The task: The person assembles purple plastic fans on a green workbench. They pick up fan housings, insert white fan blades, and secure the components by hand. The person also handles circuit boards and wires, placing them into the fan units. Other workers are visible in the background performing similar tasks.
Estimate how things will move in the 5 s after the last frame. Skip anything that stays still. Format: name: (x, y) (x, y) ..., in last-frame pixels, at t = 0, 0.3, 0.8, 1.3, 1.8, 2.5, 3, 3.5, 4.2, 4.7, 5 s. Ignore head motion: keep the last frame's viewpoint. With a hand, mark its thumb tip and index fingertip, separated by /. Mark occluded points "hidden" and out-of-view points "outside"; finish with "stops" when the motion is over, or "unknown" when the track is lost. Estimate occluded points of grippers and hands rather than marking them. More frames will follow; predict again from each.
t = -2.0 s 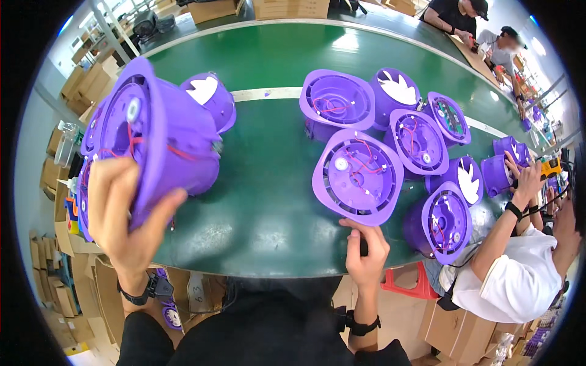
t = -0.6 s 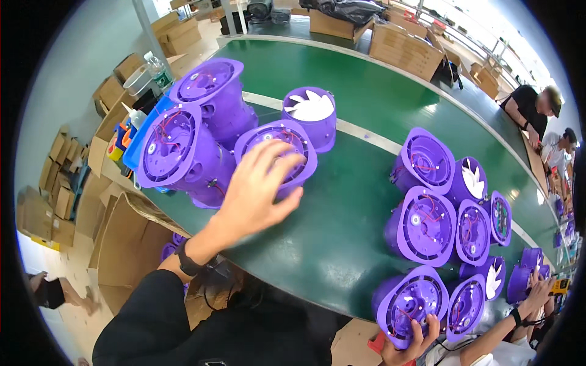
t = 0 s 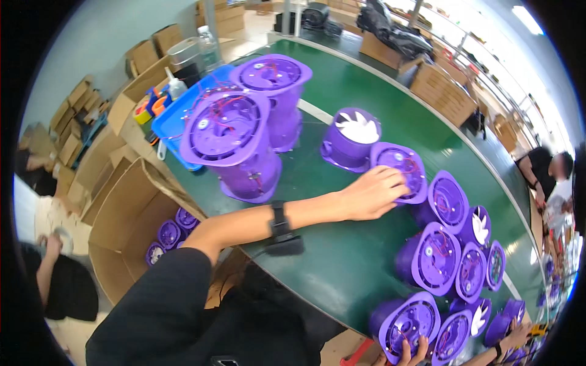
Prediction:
purple fan housing with red wires: (228, 133) (228, 133) (238, 128) (324, 204) (330, 187) stops
purple fan housing with red wires: (273, 83) (273, 83) (273, 83) (273, 83) (273, 83) (283, 81) (288, 76) (298, 70) (193, 210) (229, 169) (227, 169)
purple housing with white fan blades: (251, 179) (251, 179) (251, 179) (251, 179) (252, 167) (265, 128) stops
purple fan housing with red wires: (406, 328) (406, 324) (406, 326) (406, 324) (406, 315) stops
left hand: (393, 209)/(406, 195) (346, 193)/(360, 178) (251, 152)/(238, 133) (328, 247)/(326, 218) (265, 181)/(262, 151) (277, 115)/(280, 78) (287, 104)/(292, 72) (293, 96)/(294, 65) (199, 248)/(192, 220) (218, 212)/(227, 172) (279, 235)/(292, 197)
right hand: (390, 345)/(407, 340) (388, 344)/(407, 341) (385, 344)/(408, 342) (384, 349)/(408, 341) (329, 317)/(327, 310) (337, 294)/(334, 290) (337, 294)/(333, 290) (341, 292)/(336, 288) (346, 293)/(341, 288) (341, 295)/(338, 291) (337, 295)/(335, 289)

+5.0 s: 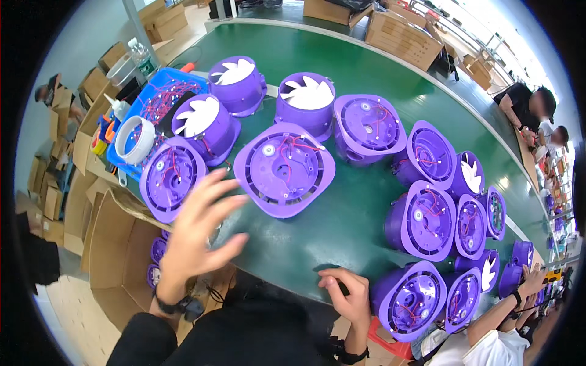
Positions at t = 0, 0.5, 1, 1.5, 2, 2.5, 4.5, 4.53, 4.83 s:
purple fan housing with red wires: (284, 169) (242, 153) (238, 134) stops
purple fan housing with red wires: (409, 299) (409, 299) (350, 305) (351, 180) (344, 173) (318, 189) (417, 125) stops
left hand: (242, 236)/(241, 193) (259, 192)/(268, 161) (260, 227)/(267, 219) (306, 225)/(327, 193) (286, 216)/(293, 208) (350, 141)/(365, 137) (434, 116)/(387, 53) (435, 114)/(386, 51) (433, 104)/(382, 52)
right hand: (327, 279)/(323, 273) (398, 340)/(415, 333) (338, 342)/(349, 331) (359, 244)/(365, 221) (326, 214)/(342, 196) (345, 156)/(355, 166) (469, 168)/(464, 116) (471, 171)/(464, 116) (491, 162)/(464, 111)

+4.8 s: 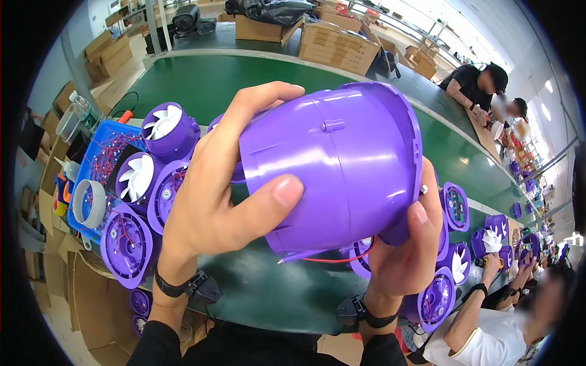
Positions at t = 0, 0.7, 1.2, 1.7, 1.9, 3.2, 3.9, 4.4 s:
purple fan housing with red wires: (331, 170) (335, 171) (332, 171) (335, 173) (340, 173) (390, 160) (382, 165) (358, 164)
right hand: (423, 206)/(393, 138) (426, 230)/(391, 143) (351, 229)/(384, 145) (399, 230)/(403, 159) (407, 222)/(403, 160) (499, 224)/(497, 151) (458, 202)/(439, 155) (411, 193)/(423, 137)

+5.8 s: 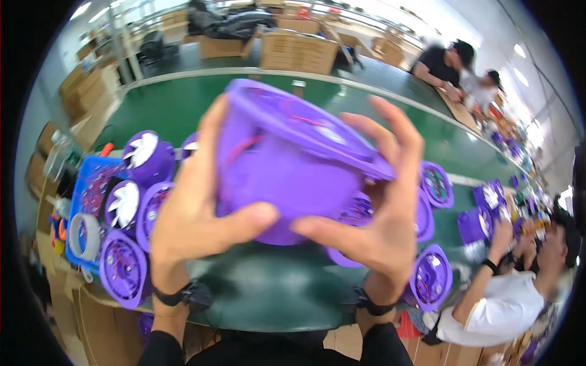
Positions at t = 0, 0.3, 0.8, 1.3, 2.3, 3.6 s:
purple fan housing with red wires: (295, 165) (268, 186) (271, 184) (269, 184) (225, 188) (273, 199)
left hand: (281, 215)/(233, 101) (217, 207)/(195, 133) (217, 227)/(210, 174) (203, 217)/(203, 172) (157, 171)/(162, 135) (308, 238)/(263, 95)
right hand: (290, 230)/(376, 99) (289, 213)/(308, 153) (277, 218)/(289, 175) (279, 214)/(300, 178) (279, 267)/(350, 125) (319, 220)/(354, 167)

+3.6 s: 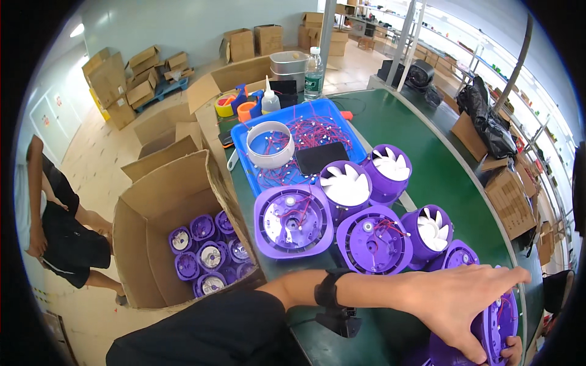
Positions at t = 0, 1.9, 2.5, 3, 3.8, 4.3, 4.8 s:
purple fan housing with red wires: (476, 329) (471, 330) (473, 329) (485, 326) (495, 325) (498, 331) (496, 323)
left hand: (469, 362)/(526, 282) (468, 350)/(507, 294) (465, 351)/(504, 299) (481, 347)/(519, 284) (500, 321)/(512, 256) (477, 344)/(517, 260) (506, 306)/(508, 278)
right hand: (489, 360)/(504, 346) (481, 359)/(511, 332) (474, 360)/(514, 330) unknown

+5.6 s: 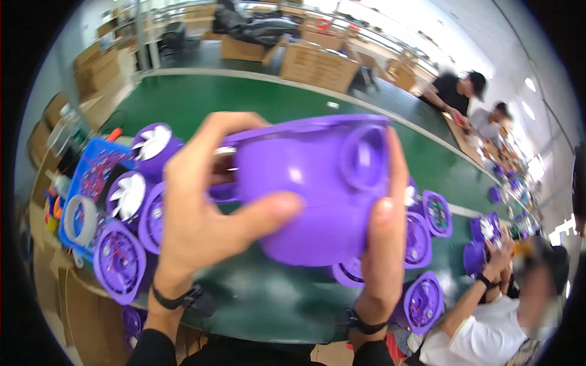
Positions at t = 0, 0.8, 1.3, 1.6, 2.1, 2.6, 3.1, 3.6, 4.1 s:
purple fan housing with red wires: (311, 189) (301, 176) (322, 195) (330, 193) (347, 207) (293, 222) (284, 235) (302, 152) (292, 176)
left hand: (302, 203)/(259, 132) (210, 159)/(196, 107) (262, 214)/(235, 103) (287, 230)/(245, 101) (274, 271)/(232, 96) (249, 298)/(280, 148) (279, 211)/(293, 160) (254, 137)/(225, 97) (252, 232)/(261, 117)
right hand: (377, 201)/(388, 131) (345, 209)/(385, 136) (294, 248)/(410, 125) (299, 256)/(402, 125) (303, 265)/(398, 133) (285, 272)/(275, 211) (304, 295)/(293, 235) (316, 268)/(394, 127) (310, 235)/(346, 138)

